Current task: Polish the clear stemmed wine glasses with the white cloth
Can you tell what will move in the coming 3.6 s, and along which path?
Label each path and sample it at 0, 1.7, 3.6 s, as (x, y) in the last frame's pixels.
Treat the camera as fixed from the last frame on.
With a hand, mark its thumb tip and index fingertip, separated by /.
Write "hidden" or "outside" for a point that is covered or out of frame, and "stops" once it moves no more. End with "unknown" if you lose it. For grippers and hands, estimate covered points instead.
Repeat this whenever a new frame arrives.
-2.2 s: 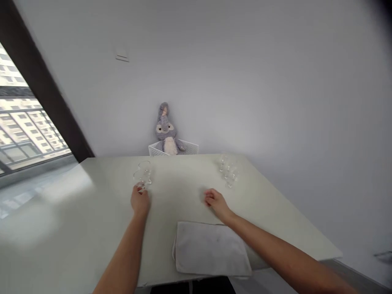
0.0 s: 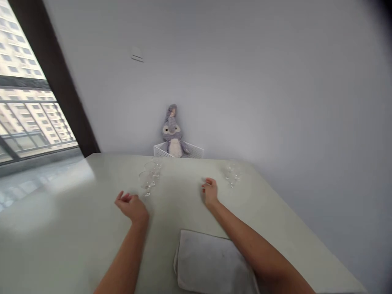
clear stemmed wine glass: (205, 179) (143, 187) (143, 187)
clear stemmed wine glass: (232, 174) (218, 178) (140, 210)
left hand: (135, 196)/(123, 192) (220, 187)/(218, 184) (130, 224)/(123, 215)

